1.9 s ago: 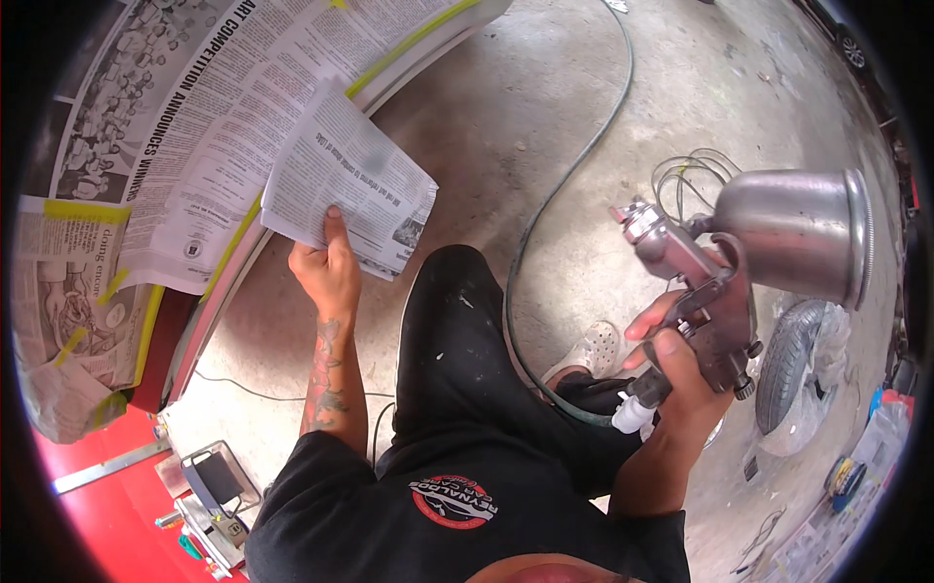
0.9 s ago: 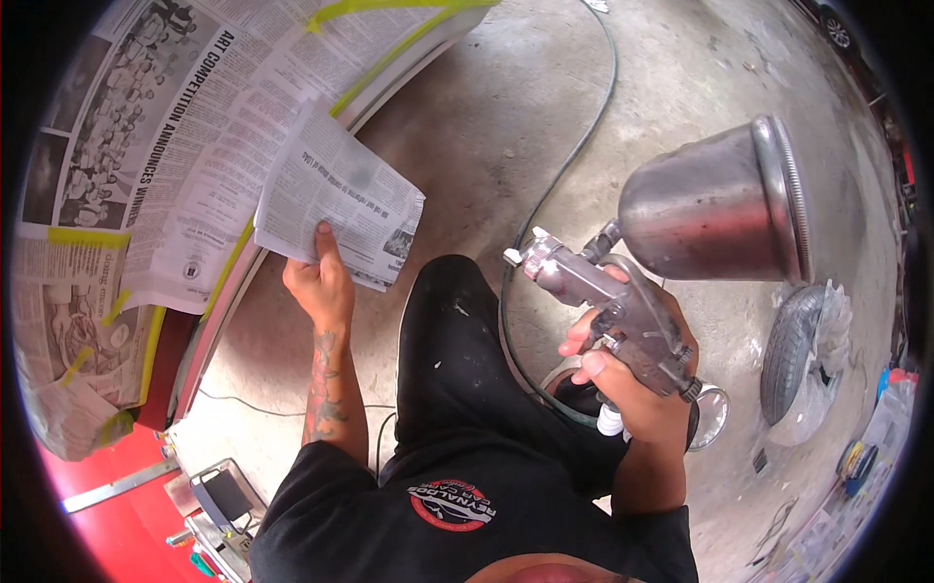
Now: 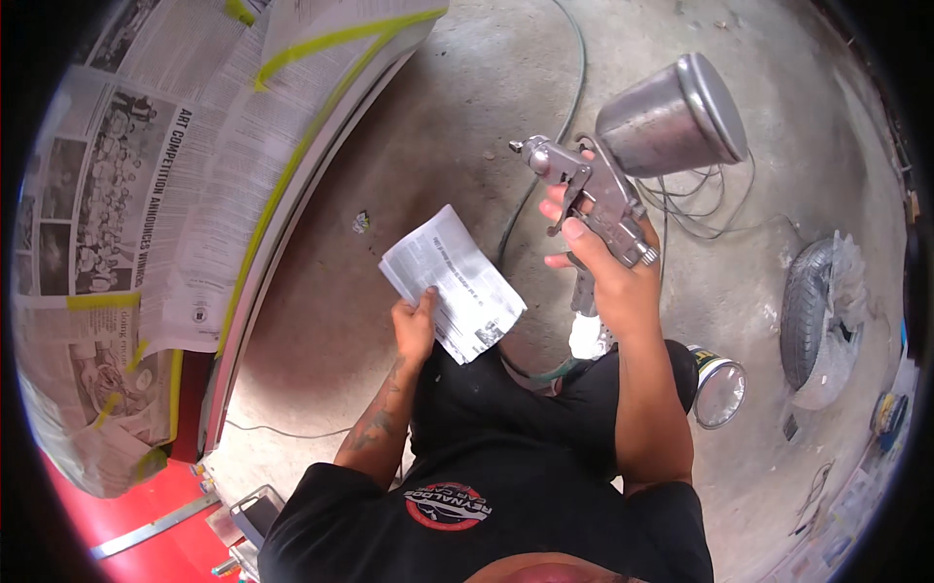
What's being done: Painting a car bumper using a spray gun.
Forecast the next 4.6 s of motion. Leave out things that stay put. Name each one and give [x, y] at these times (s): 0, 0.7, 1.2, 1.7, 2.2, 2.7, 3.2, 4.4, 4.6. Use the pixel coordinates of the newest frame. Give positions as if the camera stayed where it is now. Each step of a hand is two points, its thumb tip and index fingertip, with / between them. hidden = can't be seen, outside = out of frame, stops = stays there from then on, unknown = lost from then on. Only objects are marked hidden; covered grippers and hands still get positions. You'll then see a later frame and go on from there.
metal spray gun with paint cup: [606, 182] [527, 232] [813, 478] hidden hidden hidden hidden hidden hidden
round paint cup lid: [715, 108] [646, 53] hidden hidden hidden hidden hidden hidden hidden
folded newspaper sheet: [452, 284] [338, 421] [284, 483] [346, 391] [464, 255] [607, 3] [591, 30] outside outside
green air hose: [522, 204] outside [318, 528] hidden hidden hidden hidden hidden hidden
left hand: [431, 285]/[436, 289] [306, 416]/[313, 417] [261, 472]/[266, 462] [310, 375]/[301, 376] [440, 234]/[423, 246] outside/[565, 0] [563, 16]/[557, 26] outside outside
right hand: [573, 210]/[587, 160] [464, 296]/[507, 182] outside/[768, 363] unknown

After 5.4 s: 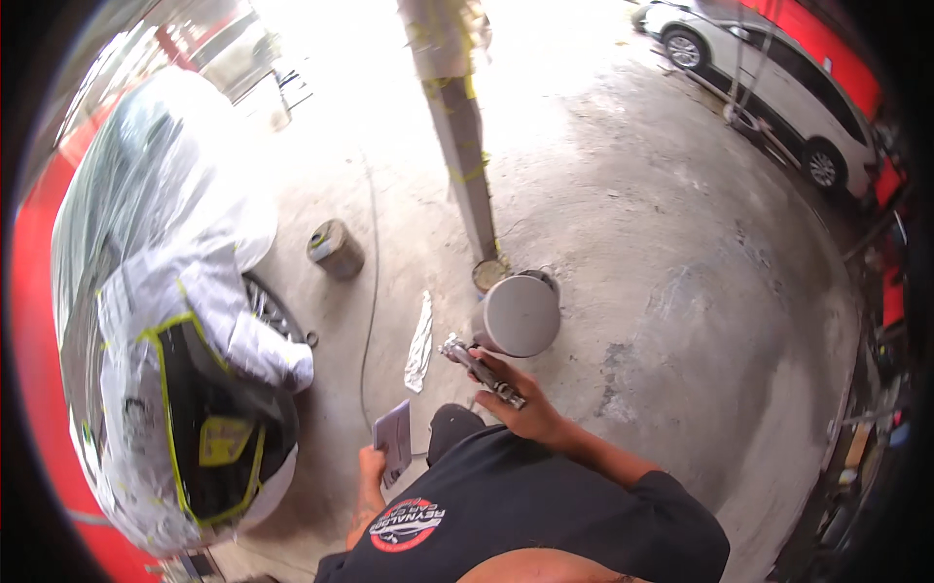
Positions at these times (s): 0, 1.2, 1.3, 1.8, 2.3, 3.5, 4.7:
metal spray gun with paint cup: [485, 370] [521, 349] [512, 352] [491, 365] [502, 378] [482, 373] [571, 327]
round paint cup lid: [521, 315] [540, 303] [526, 301] [526, 319] [523, 318] [465, 328] [622, 289]
folded newspaper sheet: [393, 440] [463, 358] [472, 349] [437, 336] [446, 375] [447, 376] [362, 430]
green air hose: [369, 335] [437, 205] [434, 203] [442, 206] [433, 217] [443, 232] [421, 276]
left hand: [388, 441]/[387, 445] [489, 299]/[497, 243] [520, 317]/[547, 244] [512, 340]/[547, 288] [492, 348]/[545, 278] [484, 338]/[516, 255] [346, 425]/[350, 427]
right hand: [482, 393]/[479, 348] [509, 369]/[524, 327] [503, 370]/[517, 328] [491, 381]/[495, 341] [505, 393]/[503, 358] [485, 395]/[480, 357] [553, 339]/[568, 310]

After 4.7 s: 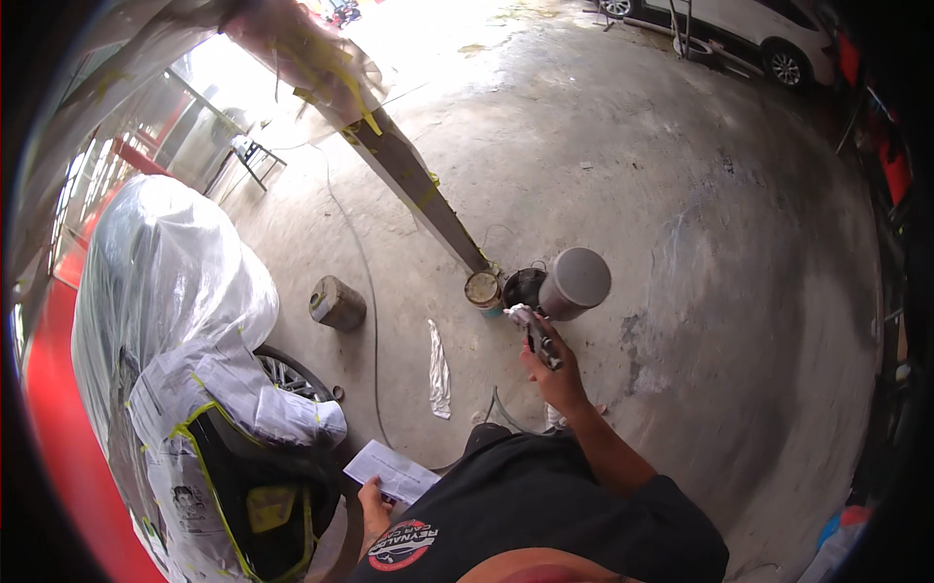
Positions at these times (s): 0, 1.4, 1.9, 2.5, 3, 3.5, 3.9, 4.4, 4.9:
metal spray gun with paint cup: [539, 332] [442, 315] [353, 335] [311, 331] [302, 284] [288, 327] [297, 350] [300, 339] [293, 274]
round paint cup lid: [582, 277] [460, 245] [338, 270] [288, 278] [281, 242] [259, 286] [265, 308] [266, 296] [278, 223]
folded newspaper sheet: [391, 472] [386, 468] [378, 479] [389, 490] [392, 466] [425, 486] [431, 505] [449, 500] [380, 458]
green air hose: [375, 328] [303, 406] [291, 427] [287, 431] [303, 417] [310, 448] [322, 476] [325, 472] [272, 366]
left hand: [375, 471]/[379, 472] [371, 473]/[389, 483] [376, 489]/[391, 496] [391, 497]/[405, 500] [396, 475]/[410, 475] [433, 492]/[447, 489] [440, 512]/[455, 507] [456, 504]/[470, 498] [380, 469]/[390, 469]
right hand: [522, 351]/[531, 316] [432, 337]/[435, 313] [356, 357]/[354, 339] [317, 347]/[312, 334] [304, 300]/[304, 296] [295, 339]/[293, 335] [306, 365]/[303, 359] [307, 353]/[306, 345] [295, 291]/[299, 284]

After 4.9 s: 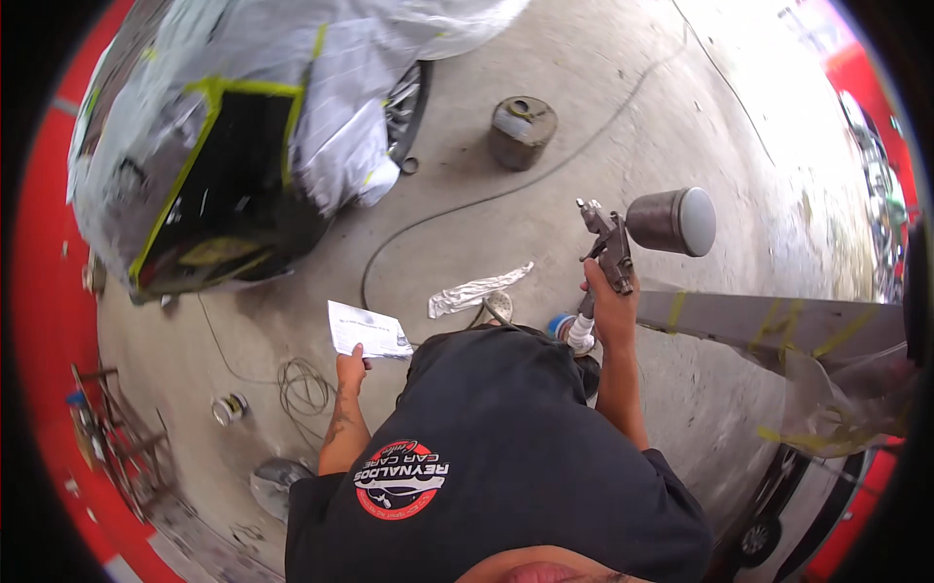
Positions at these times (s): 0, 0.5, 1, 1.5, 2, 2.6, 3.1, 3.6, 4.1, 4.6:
metal spray gun with paint cup: [613, 245] [634, 198] [692, 130] [735, 87] [770, 72] [746, 44] [743, 20] [744, 9] [739, 0] outside
round paint cup lid: [698, 222] [704, 192] [746, 145] [772, 97] [792, 72] [764, 48] [758, 22] [762, 13] [752, 1] outside
folded newspaper sheet: [369, 331] [421, 215] [489, 123] [565, 68] [590, 41] [638, 20] [643, 23] outside outside outside
green air hose: [438, 216] [541, 116] [628, 56] [676, 25] [697, 2] [711, 2] outside outside outside outside
left hand: [358, 341]/[363, 347] [406, 218]/[403, 231] [482, 119]/[475, 130] [555, 64]/[549, 69] [588, 37]/[584, 43] [635, 15]/[630, 20] [641, 20]/[638, 24] outside outside outside
right hand: [588, 259]/[596, 252] [616, 205]/[626, 198] [675, 129]/[692, 128] [724, 83]/[729, 85] [763, 70]/[771, 70] [743, 43]/[748, 44] [740, 19]/[742, 19] [740, 8]/[743, 9] outside/[738, 1] outside

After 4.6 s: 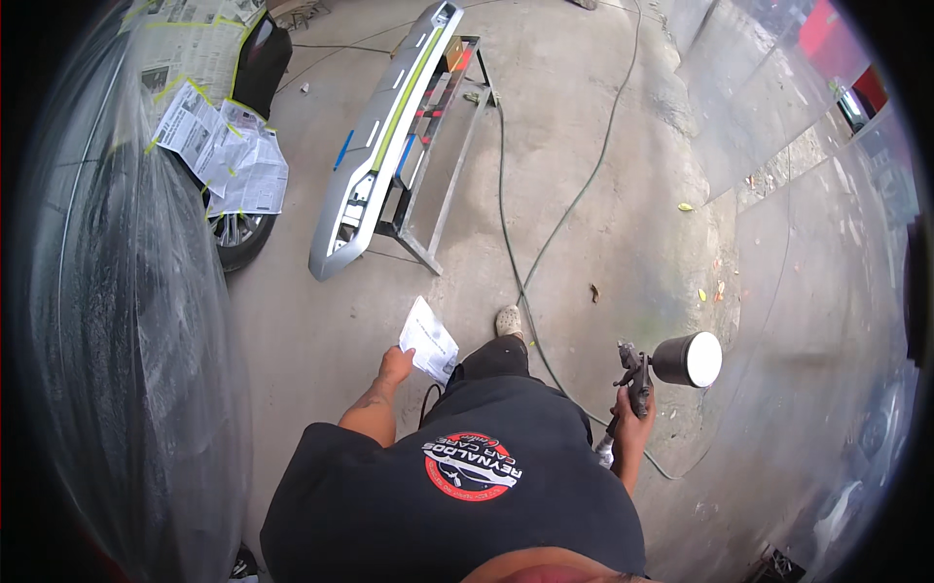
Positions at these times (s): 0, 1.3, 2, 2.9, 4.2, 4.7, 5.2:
metal spray gun with paint cup: [638, 375] [648, 63] [612, 4] outside outside outside outside
round paint cup lid: [705, 359] [679, 49] outside outside outside outside outside
folded newspaper sheet: [428, 340] [486, 142] [495, 50] outside [529, 1] [577, 14] [529, 10]
green air hose: [518, 284] [601, 46] outside outside outside outside outside
left hand: [411, 345]/[404, 349] [476, 144]/[472, 156] [487, 48]/[481, 57] outside outside/[547, 3] [578, 13]/[581, 15] [543, 7]/[546, 13]
right hand: [622, 385]/[635, 369] [640, 64]/[642, 65] [607, 6]/[609, 6] outside outside outside outside

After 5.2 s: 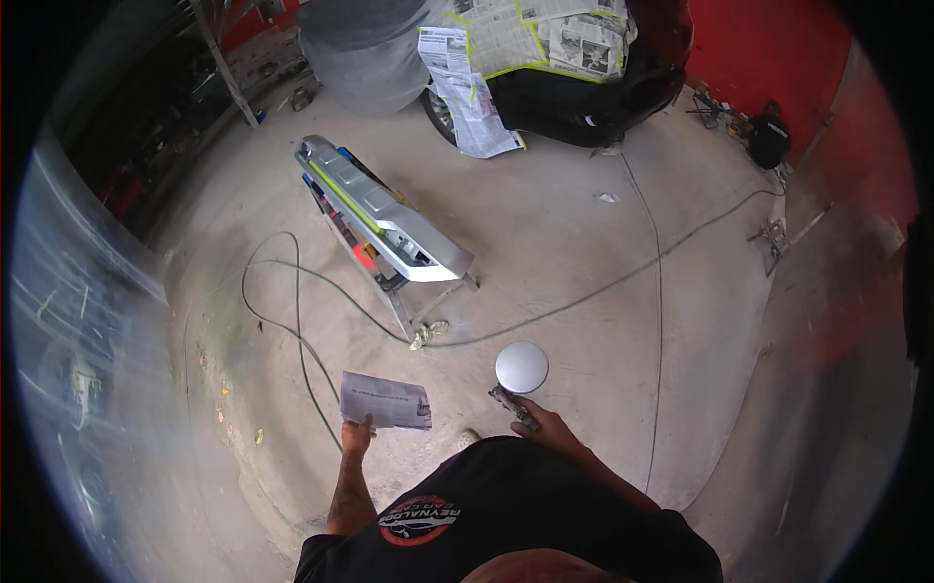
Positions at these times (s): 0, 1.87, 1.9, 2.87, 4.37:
metal spray gun with paint cup: [515, 405] [544, 398] stops
folded newspaper sheet: [385, 402] [423, 483] [423, 483] [399, 481] [397, 467]
green air hose: [301, 343] [316, 353] [315, 353] [353, 326] [376, 327]
left hand: [366, 414]/[366, 416] [422, 492]/[425, 499] [422, 492]/[425, 499] [412, 497]/[401, 494] [406, 477]/[406, 487]
right hand: [512, 423]/[517, 396] [548, 419]/[539, 393] [548, 419]/[539, 393] [547, 418]/[534, 391] [551, 422]/[543, 397]

